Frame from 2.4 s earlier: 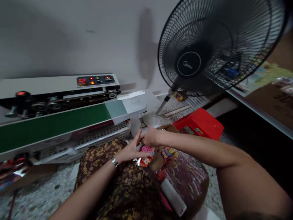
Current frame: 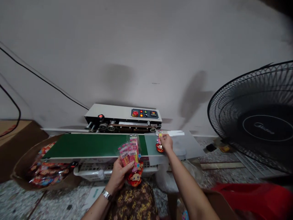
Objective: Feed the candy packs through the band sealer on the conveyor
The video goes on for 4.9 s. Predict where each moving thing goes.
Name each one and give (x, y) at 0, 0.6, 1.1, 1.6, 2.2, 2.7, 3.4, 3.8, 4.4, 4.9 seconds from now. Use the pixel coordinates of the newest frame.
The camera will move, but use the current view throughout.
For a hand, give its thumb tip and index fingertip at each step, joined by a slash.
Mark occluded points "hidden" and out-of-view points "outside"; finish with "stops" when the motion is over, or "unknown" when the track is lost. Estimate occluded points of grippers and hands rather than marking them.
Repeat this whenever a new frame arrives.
bunch of pink candy packs: (132, 161) (135, 163) (106, 188) outside (80, 187) (116, 177) (126, 176) (130, 174) (128, 173) (132, 174)
red and yellow cartoon candy pack: (159, 143) (136, 138) (101, 144) (63, 148) (102, 155) (129, 148) (160, 143) (146, 144) (100, 147) (100, 147)
left hand: (134, 163)/(131, 155) (137, 164)/(134, 152) (108, 189)/(108, 173) outside (72, 195)/(83, 175) (117, 177)/(119, 162) (128, 177)/(128, 168) (131, 175)/(132, 165) (130, 175)/(132, 163) (133, 174)/(134, 162)
right hand: (160, 137)/(161, 136) (143, 144)/(142, 135) (111, 142)/(112, 140) (70, 151)/(66, 147) (102, 173)/(105, 156) (133, 161)/(131, 158) (162, 138)/(163, 138) (150, 138)/(151, 133) (139, 154)/(136, 148) (149, 149)/(147, 147)

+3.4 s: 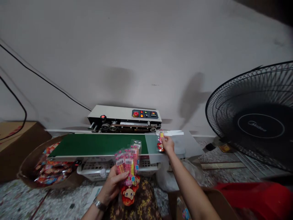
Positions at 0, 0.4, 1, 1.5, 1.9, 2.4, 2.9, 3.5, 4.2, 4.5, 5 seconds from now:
bunch of pink candy packs: (128, 172) (132, 170) (129, 169) (133, 170) (129, 169) (131, 164) (129, 165) (130, 163) (112, 173) (81, 185) (108, 170)
red and yellow cartoon candy pack: (160, 142) (147, 143) (104, 144) (104, 144) hidden hidden hidden hidden hidden hidden hidden
blue and yellow cartoon candy pack: hidden hidden hidden (144, 145) (161, 142) (144, 143) (108, 143) (108, 143) hidden hidden hidden
pink cartoon candy pack: hidden hidden hidden hidden hidden hidden (155, 143) (152, 143) (122, 137) (100, 136) hidden
left hand: (129, 173)/(129, 165) (133, 171)/(133, 162) (132, 171)/(133, 160) (134, 169)/(135, 159) (131, 170)/(131, 162) (132, 165)/(131, 155) (133, 163)/(131, 156) (132, 162)/(130, 155) (113, 169)/(110, 163) (83, 180)/(81, 172) (107, 168)/(111, 158)
right hand: (162, 138)/(163, 138) (151, 137)/(152, 132) (140, 151)/(136, 145) (149, 147)/(148, 146) (166, 138)/(165, 139) (148, 140)/(148, 137) (159, 139)/(157, 139) (154, 137)/(155, 134) (123, 141)/(122, 139) (107, 139)/(105, 139) (121, 157)/(119, 156)

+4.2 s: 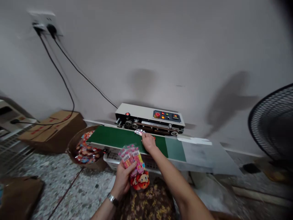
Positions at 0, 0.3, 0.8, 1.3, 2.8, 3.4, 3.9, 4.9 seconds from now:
bunch of pink candy packs: (135, 166) (111, 169) (133, 163) (156, 165) (152, 166) (151, 162) (156, 160) (160, 161)
pink cartoon candy pack: (143, 134) (125, 131) hidden hidden hidden hidden hidden hidden
red and yellow cartoon candy pack: hidden hidden hidden (170, 153) (158, 141) (158, 141) (158, 141) hidden
pink cartoon candy pack: hidden hidden hidden hidden hidden (184, 148) (165, 144) (108, 133)
left hand: (136, 163)/(133, 157) (112, 166)/(110, 158) (133, 161)/(136, 153) (159, 162)/(158, 155) (154, 163)/(152, 156) (154, 158)/(151, 153) (158, 156)/(156, 151) (162, 164)/(164, 159)
right hand: (144, 139)/(143, 136) (130, 134)/(128, 134) (144, 154)/(142, 152) (175, 153)/(173, 150) (168, 143)/(167, 141) (185, 140)/(185, 141) (170, 142)/(168, 139) (170, 152)/(167, 141)

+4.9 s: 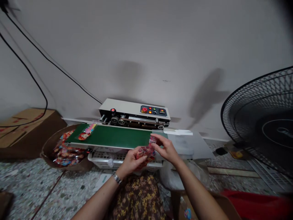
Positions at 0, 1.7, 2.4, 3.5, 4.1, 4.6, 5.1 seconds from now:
bunch of pink candy packs: (145, 155) (140, 157) (141, 154) (142, 156) (104, 158) (124, 159) (137, 163)
pink cartoon candy pack: hidden hidden (150, 149) (146, 135) (112, 133) (143, 137) (169, 142)
left hand: (147, 157)/(149, 153) (143, 152)/(141, 149) (143, 149)/(142, 144) (141, 150)/(140, 145) (104, 153)/(104, 146) (123, 155)/(124, 146) (137, 157)/(137, 150)

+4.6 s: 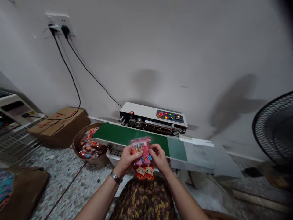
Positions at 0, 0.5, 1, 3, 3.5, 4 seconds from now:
bunch of pink candy packs: (142, 158) (155, 164) (157, 167) hidden hidden hidden
pink cartoon candy pack: (159, 141) (186, 149) (179, 146) hidden hidden hidden
pink cartoon candy pack: hidden hidden hidden (183, 148) (177, 145) hidden
left hand: (143, 153)/(144, 146) (155, 158)/(154, 152) (158, 160)/(157, 155) (158, 149)/(159, 145) (156, 164)/(156, 161) (157, 166)/(156, 162)
right hand: (150, 151)/(150, 149) (188, 145)/(189, 144) (180, 140)/(183, 138) (184, 145)/(186, 142) (180, 141)/(182, 138) unknown

